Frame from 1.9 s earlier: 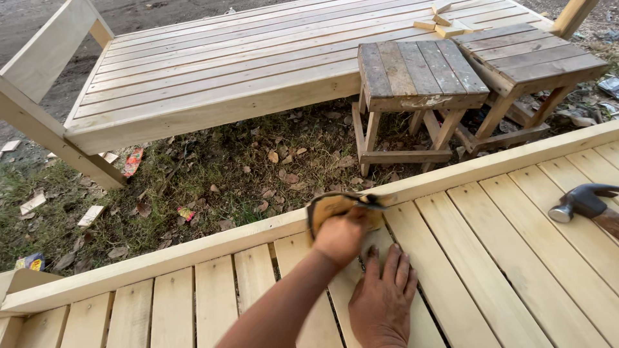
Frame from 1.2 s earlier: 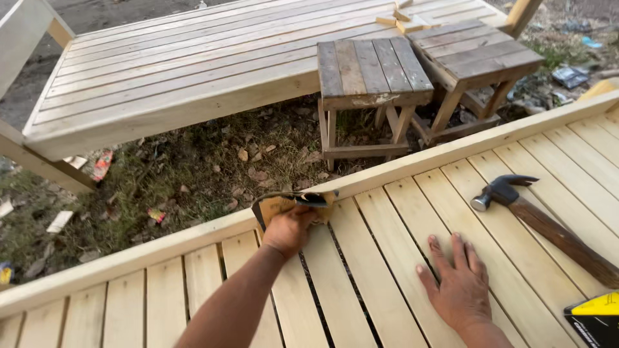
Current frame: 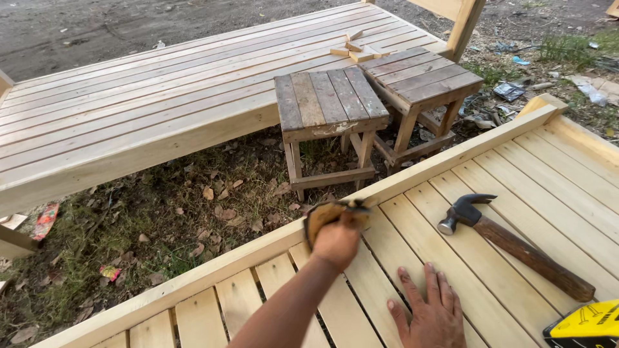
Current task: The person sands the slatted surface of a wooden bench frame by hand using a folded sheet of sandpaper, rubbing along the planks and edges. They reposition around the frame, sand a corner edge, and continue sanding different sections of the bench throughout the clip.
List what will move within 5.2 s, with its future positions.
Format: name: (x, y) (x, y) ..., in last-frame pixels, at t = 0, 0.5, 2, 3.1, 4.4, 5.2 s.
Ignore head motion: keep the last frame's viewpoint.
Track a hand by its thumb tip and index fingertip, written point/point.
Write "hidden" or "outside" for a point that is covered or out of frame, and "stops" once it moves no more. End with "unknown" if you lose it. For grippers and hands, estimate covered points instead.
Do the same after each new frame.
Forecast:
folded yellow and black sandpaper: (334, 217) (304, 231) (310, 225) (339, 212) (291, 235) (309, 225)
left hand: (350, 234)/(353, 229) (325, 245)/(327, 241) (320, 246)/(327, 238) (345, 232)/(348, 229) (312, 253)/(317, 243) (327, 243)/(328, 237)

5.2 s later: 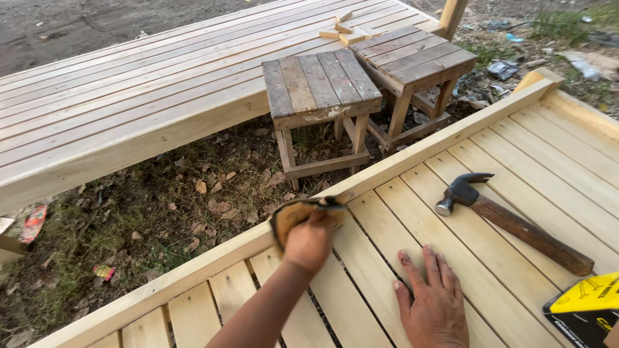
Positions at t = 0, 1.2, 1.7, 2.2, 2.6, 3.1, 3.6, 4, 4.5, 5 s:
folded yellow and black sandpaper: (306, 215) (307, 214) (270, 236) (335, 200) (365, 182) (362, 183) (290, 224) (348, 194) (362, 187) (376, 188)
left hand: (324, 231)/(326, 226) (323, 232)/(327, 227) (290, 249)/(298, 238) (346, 219)/(350, 214) (376, 202)/(377, 199) (375, 202)/(376, 200) (311, 235)/(316, 229) (351, 216)/(354, 214) (373, 210)/(373, 203) (384, 221)/(393, 214)

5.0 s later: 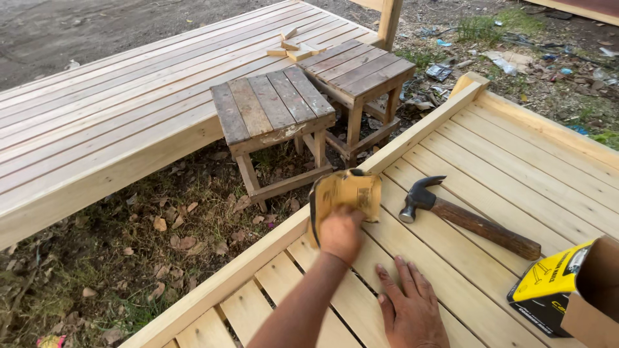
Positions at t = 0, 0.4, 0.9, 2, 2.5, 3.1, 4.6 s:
folded yellow and black sandpaper: (344, 198) (370, 227) (363, 207) (396, 203) (398, 186) (415, 204) (426, 125)
claw hammer with wooden handle: (470, 219) (470, 219) (507, 233) (586, 246) stops
yellow and black cardboard nail box: (573, 295) (573, 295) (604, 311) hidden hidden hidden hidden
left hand: (357, 230)/(365, 222) (386, 266)/(389, 251) (385, 239)/(387, 208) (422, 236)/(423, 200) (425, 217)/(426, 186) (435, 238)/(435, 206) (434, 170)/(446, 151)
right hand: (383, 295)/(382, 264) (441, 253)/(462, 222) (503, 246)/(518, 233) (539, 242)/(527, 227) (522, 235)/(513, 216) (491, 223)/(510, 206) (487, 248)/(507, 235)

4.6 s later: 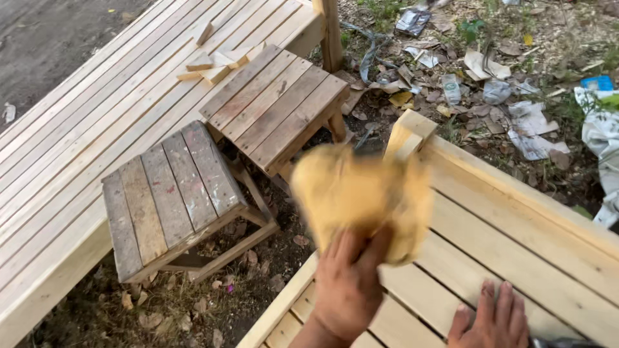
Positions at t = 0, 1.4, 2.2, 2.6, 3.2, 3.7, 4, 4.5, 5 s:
folded yellow and black sandpaper: (361, 201) (334, 228) (343, 216) (325, 232) (266, 311) (294, 283) (321, 252) (305, 276) (270, 317)
left hand: (372, 271)/(385, 245) (358, 234)/(360, 216) (357, 232)/(354, 218) (349, 236)/(352, 220) (295, 305)/(303, 285) (315, 300)/(324, 269) (343, 263)/(344, 244) (329, 280)/(326, 267) (299, 311)/(297, 299)
right hand: (463, 303)/(488, 284) (455, 293)/(482, 270) (462, 282)/(489, 263) (457, 282)/(484, 263) (447, 276)/(476, 261) (411, 279)/(448, 251) (414, 276)/(450, 249) (415, 277)/(451, 250) (417, 272)/(454, 245)

